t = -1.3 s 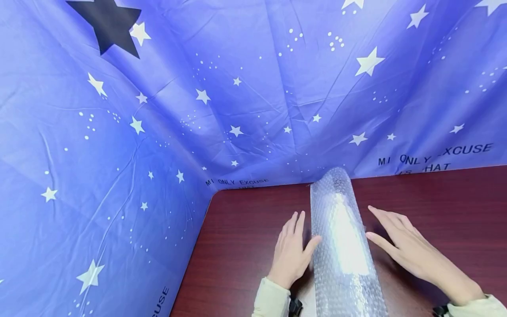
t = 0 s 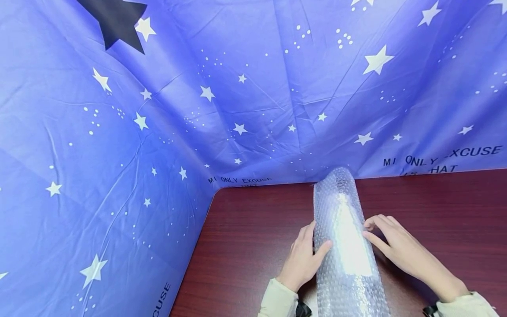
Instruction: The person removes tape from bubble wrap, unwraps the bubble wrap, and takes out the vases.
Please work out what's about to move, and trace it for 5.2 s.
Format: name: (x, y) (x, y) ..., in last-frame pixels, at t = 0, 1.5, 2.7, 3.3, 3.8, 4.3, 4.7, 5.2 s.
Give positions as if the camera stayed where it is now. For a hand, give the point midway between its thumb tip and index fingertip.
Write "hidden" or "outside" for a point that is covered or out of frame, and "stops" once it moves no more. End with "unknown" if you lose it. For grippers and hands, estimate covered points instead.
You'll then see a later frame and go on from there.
clear bubble wrap sheet: (348, 246) (348, 246) (346, 248) (343, 248) (341, 249) (339, 250) stops
strip of clear tape: hidden (344, 224) (326, 222) (317, 219) (311, 217) (305, 219) (301, 219) (301, 219)
left hand: (329, 231) (330, 233) (330, 231) (327, 229) (314, 229) (305, 231) stops
right hand: (372, 231) (365, 227) (342, 221) (332, 224) (326, 221) (325, 227) (325, 256) (328, 272)

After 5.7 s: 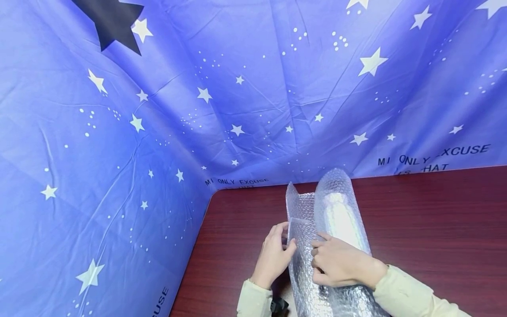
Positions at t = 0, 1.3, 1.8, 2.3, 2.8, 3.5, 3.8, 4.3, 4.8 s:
clear bubble wrap sheet: (334, 248) (339, 251) (343, 253) (345, 251) (348, 250) (351, 251) (353, 252) (357, 251) (361, 250)
strip of clear tape: (298, 219) (294, 221) (293, 222) (291, 223) (289, 224) (284, 225) (282, 225) (279, 223) hidden
left hand: (299, 232) (295, 232) (294, 233) (292, 233) (290, 235) (286, 238) (284, 240) (281, 241) (279, 243)
right hand: (328, 275) (342, 269) (357, 269) (373, 266) (395, 261) (423, 264) (428, 267) (437, 270) (447, 269)

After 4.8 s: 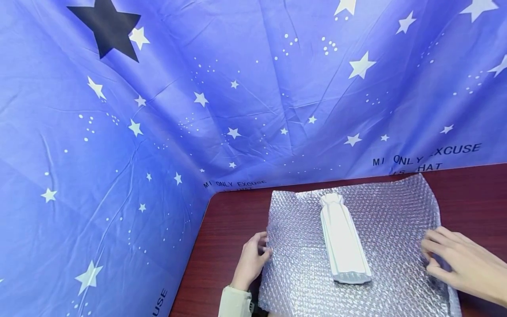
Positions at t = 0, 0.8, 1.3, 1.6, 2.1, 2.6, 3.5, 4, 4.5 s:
left hand: (276, 243) (275, 248) (273, 248) (271, 246) (272, 242) (278, 240) (295, 233) (302, 231) (310, 230)
right hand: (440, 266) (448, 265) (454, 264) (458, 262) (451, 252) (439, 248) (402, 241) (388, 234) (377, 233)

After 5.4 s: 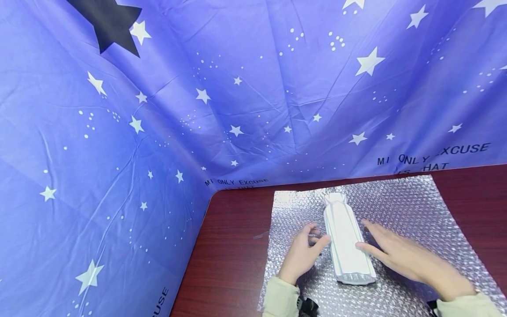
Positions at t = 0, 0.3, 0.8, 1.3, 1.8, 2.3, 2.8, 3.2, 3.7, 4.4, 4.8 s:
white ribbed vase: (348, 239) (348, 239) (348, 239) (348, 239) (347, 239) (347, 239) (348, 239) (348, 239) (348, 237) (340, 233) (331, 228)
left hand: (330, 231) (335, 232) (340, 233) (340, 232) (340, 232) (340, 232) (340, 233) (340, 233) (339, 232) (332, 229) (324, 225)
right hand: (368, 233) (366, 234) (365, 234) (365, 234) (363, 233) (361, 232) (361, 232) (362, 232) (363, 231) (356, 227) (348, 223)

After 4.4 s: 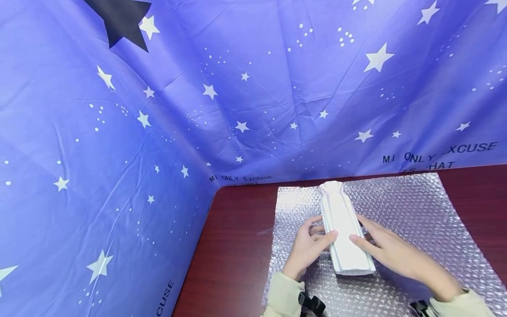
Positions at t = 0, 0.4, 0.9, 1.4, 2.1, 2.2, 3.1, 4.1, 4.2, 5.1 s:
white ribbed vase: (345, 229) (336, 224) (325, 220) (309, 217) (290, 215) (289, 214) (274, 209) (261, 202) (260, 201) (253, 196)
left hand: (337, 225) (329, 221) (319, 219) (303, 217) (287, 215) (285, 215) (272, 211) (260, 205) (258, 205) (252, 202)
right hand: (361, 224) (353, 219) (341, 217) (322, 216) (305, 217) (303, 216) (290, 210) (276, 203) (275, 203) (268, 198)

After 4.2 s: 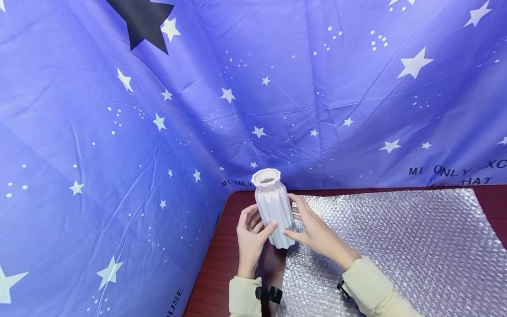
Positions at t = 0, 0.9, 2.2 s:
white ribbed vase: (276, 210) (268, 204) (264, 208)
right hand: (292, 214) (285, 208) (280, 210)

